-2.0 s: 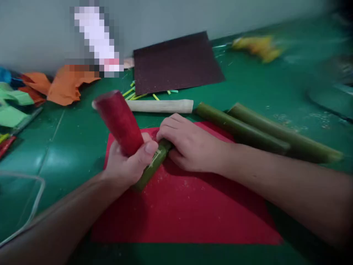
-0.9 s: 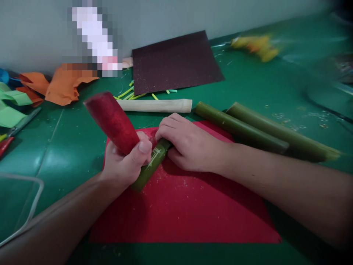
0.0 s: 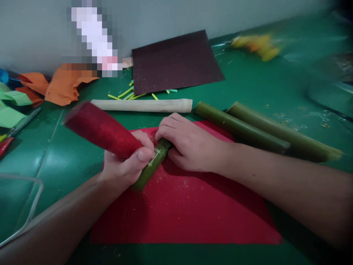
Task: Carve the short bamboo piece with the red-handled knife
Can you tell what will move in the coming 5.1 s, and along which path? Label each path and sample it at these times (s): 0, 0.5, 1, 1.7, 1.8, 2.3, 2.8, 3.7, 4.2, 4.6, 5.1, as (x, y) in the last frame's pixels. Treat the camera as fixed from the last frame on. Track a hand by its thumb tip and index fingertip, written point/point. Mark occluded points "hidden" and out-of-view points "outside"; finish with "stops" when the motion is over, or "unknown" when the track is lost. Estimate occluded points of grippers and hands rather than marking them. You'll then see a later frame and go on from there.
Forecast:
red-handled carving knife: (113, 136) (112, 137) (111, 136) (113, 134) (113, 134) (107, 133) (113, 133) (113, 133) (119, 128) (112, 132) (109, 130)
left hand: (142, 146)/(152, 159) (151, 141)/(156, 154) (148, 143)/(157, 154) (154, 141)/(158, 155) (153, 140)/(158, 155) (141, 135)/(155, 154) (155, 131)/(158, 150) (156, 135)/(158, 153) (157, 131)/(157, 154) (155, 133)/(157, 153) (149, 128)/(154, 152)

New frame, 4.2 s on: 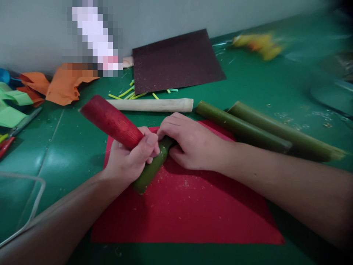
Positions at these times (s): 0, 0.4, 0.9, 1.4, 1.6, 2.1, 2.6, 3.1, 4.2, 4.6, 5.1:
red-handled carving knife: (120, 127) (113, 132) (111, 130) (111, 130) (111, 132) (112, 134) (114, 132) (110, 139) (111, 139) (109, 139) (121, 131)
left hand: (158, 130)/(158, 153) (156, 132)/(159, 153) (150, 127)/(155, 151) (151, 130)/(157, 151) (152, 131)/(157, 150) (154, 133)/(157, 152) (151, 139)/(154, 155) (159, 143)/(159, 151) (146, 144)/(158, 151) (149, 143)/(157, 151) (145, 143)/(151, 162)

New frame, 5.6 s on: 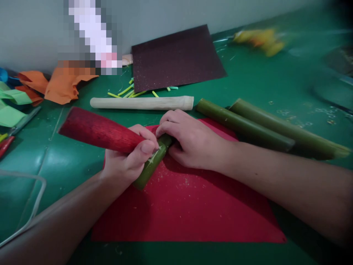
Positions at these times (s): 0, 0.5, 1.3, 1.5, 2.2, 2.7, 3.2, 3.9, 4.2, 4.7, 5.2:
red-handled carving knife: (109, 134) (109, 133) (107, 134) (109, 133) (109, 132) (111, 131) (111, 131) (110, 133) (116, 128) (114, 131) (90, 116)
short green bamboo piece: (154, 160) (155, 159) (155, 159) (155, 159) (154, 159) (154, 159) (155, 158) (155, 158) (155, 158) (154, 157) (153, 149)
left hand: (150, 140)/(157, 149) (151, 138)/(157, 149) (148, 136)/(157, 148) (148, 136)/(156, 148) (152, 137)/(157, 150) (151, 136)/(154, 155) (149, 138)/(157, 147) (152, 137)/(158, 148) (144, 137)/(150, 157) (151, 138)/(153, 155) (125, 111)/(139, 138)

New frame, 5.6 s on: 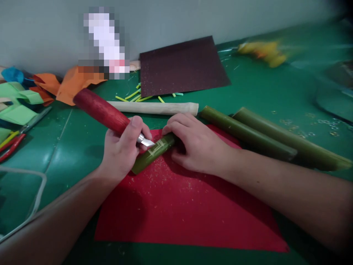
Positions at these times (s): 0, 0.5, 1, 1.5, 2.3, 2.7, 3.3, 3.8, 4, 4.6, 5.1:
red-handled carving knife: (112, 118) (113, 116) (117, 123) (129, 121) (120, 126) (125, 129) (136, 129) (130, 127) (116, 127) (110, 133) (128, 152)
short green bamboo piece: (157, 150) (157, 150) (157, 149) (158, 153) (159, 155) (161, 157) (164, 155) (163, 151) (160, 152) (157, 150) (165, 154)
left hand: (139, 114)/(149, 139) (148, 118)/(147, 138) (154, 125)/(151, 141) (158, 130)/(152, 146) (151, 131)/(150, 147) (153, 138)/(147, 156) (160, 142)/(151, 155) (157, 132)/(153, 143) (152, 126)/(150, 136) (143, 125)/(153, 138) (157, 142)/(145, 107)
right hand: (174, 147)/(163, 137) (174, 150)/(167, 140) (169, 152)/(163, 141) (166, 157)/(163, 147) (163, 161)/(160, 148) (162, 163)/(162, 151) (163, 162)/(165, 152) (164, 157)/(164, 147) (164, 158)/(163, 146) (163, 155)/(162, 135) (153, 150)/(149, 136)

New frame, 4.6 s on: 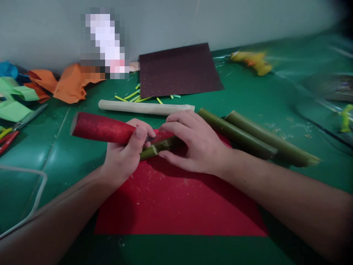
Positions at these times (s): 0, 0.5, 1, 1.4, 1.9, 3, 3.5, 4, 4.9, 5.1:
red-handled carving knife: (113, 131) (129, 149) (187, 136) (218, 115) (193, 110) (197, 110) (196, 111) (197, 109) (200, 111) (198, 109)
short green bamboo piece: (156, 148) (164, 152) (149, 150) (159, 147) stops
left hand: (145, 125)/(152, 137) (157, 141)/(146, 108) (161, 152)/(156, 118) (155, 144)/(155, 144) (158, 152)/(152, 149) (166, 150)/(153, 153) (166, 150)/(150, 150) stops
right hand: (161, 153)/(160, 134) (153, 148)/(149, 135) (160, 137)/(158, 127) (165, 122)/(172, 131) (158, 129)/(165, 137) (162, 132)/(169, 142) (161, 130)/(168, 140) (160, 132)/(167, 142) (160, 129)/(167, 139) (161, 134)/(167, 143)

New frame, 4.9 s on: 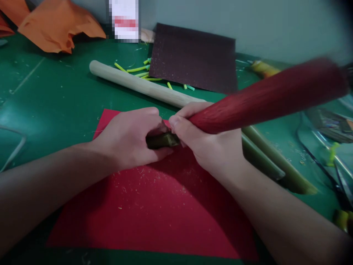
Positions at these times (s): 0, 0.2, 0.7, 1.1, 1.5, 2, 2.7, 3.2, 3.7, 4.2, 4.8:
red-handled carving knife: (245, 107) (241, 103) (239, 104) (240, 112) (250, 107) (251, 114) (253, 111) (246, 109) (248, 110) (246, 114) (247, 124)
right hand: (172, 119)/(180, 134) (172, 125)/(179, 139) (170, 125)/(179, 140) (169, 135)/(184, 150) (171, 126)/(179, 142) (172, 123)/(179, 140) (173, 125)/(179, 141) (169, 128)/(178, 142) (168, 127)/(178, 140) (168, 131)/(178, 144) (166, 137)/(177, 151)

